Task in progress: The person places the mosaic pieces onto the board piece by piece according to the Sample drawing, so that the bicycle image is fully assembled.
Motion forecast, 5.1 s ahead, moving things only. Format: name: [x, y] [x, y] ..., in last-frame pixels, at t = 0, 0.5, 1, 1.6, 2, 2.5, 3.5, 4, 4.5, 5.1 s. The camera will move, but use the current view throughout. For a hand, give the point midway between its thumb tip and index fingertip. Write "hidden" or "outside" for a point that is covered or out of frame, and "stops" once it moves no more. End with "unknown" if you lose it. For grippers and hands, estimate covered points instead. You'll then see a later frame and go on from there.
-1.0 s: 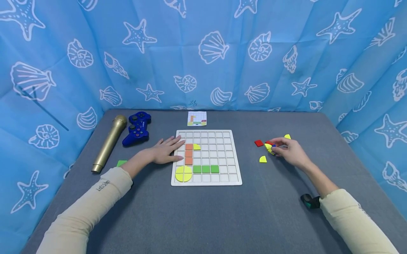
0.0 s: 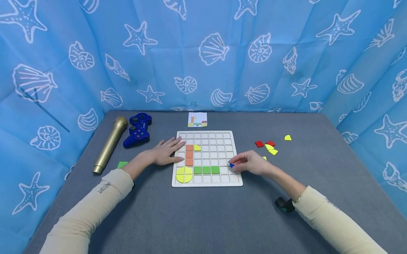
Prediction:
blue semicircle mosaic piece: [231, 165] [215, 176] [209, 177] [207, 181] [207, 178] [209, 178] [206, 177] stops
right hand: [235, 166] [219, 177] [213, 178] [213, 177] [213, 177] [213, 174] [214, 174] [215, 171] [214, 172] [247, 148]

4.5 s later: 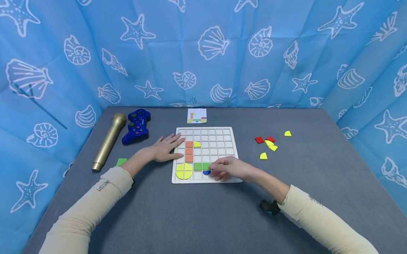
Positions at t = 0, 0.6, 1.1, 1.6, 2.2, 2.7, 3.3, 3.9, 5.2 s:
yellow quarter-circle mosaic piece: [263, 156] [263, 156] [263, 156] [263, 156] [262, 158] [265, 158] [258, 152] [242, 156] [225, 164]
right hand: [215, 169] [247, 144] [265, 136] [265, 143] [265, 156] [266, 157] [261, 152] [245, 155] [228, 157]

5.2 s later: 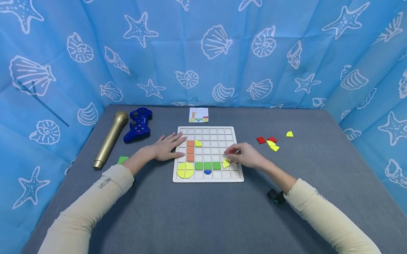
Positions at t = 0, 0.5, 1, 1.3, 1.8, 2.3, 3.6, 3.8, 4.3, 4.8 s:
right hand: [229, 157] [225, 153] [229, 156] [231, 157] [229, 156] [221, 156] [266, 134] [278, 133] [285, 138] [276, 146]

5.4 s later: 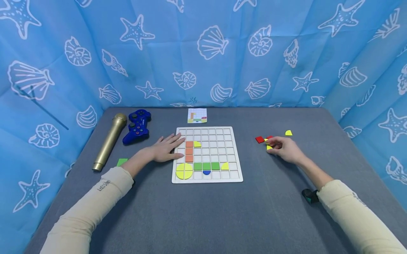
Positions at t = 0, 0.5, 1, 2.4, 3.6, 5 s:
yellow quarter-circle mosaic piece: [270, 147] [270, 148] [272, 155] [240, 165] [230, 175] [228, 175]
right hand: [271, 147] [270, 148] [272, 149] [245, 164] [235, 173] [232, 176]

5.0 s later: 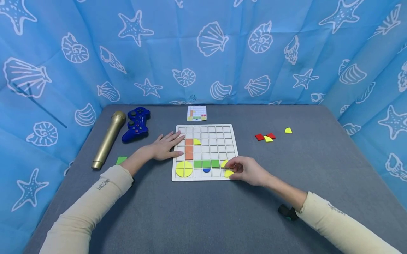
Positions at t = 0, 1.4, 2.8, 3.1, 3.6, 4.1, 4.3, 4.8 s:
right hand: [232, 174] [234, 169] [233, 159] [225, 153] [222, 154] [230, 161] [230, 165] [242, 156]

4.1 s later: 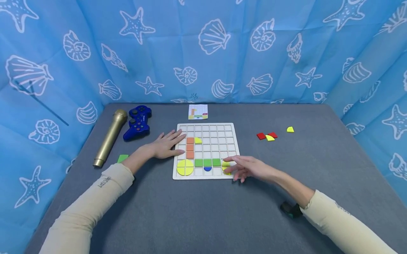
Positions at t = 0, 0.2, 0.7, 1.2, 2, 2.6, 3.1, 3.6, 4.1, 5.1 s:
yellow quarter-circle mosaic piece: [270, 138] [270, 138] [270, 138] [270, 138] [270, 138] [270, 138] [268, 140] [252, 154] [239, 169] [235, 170]
right hand: [232, 161] [231, 164] [243, 155] [274, 134] [276, 132] [271, 137] [270, 139] [255, 153] [243, 167] [239, 169]

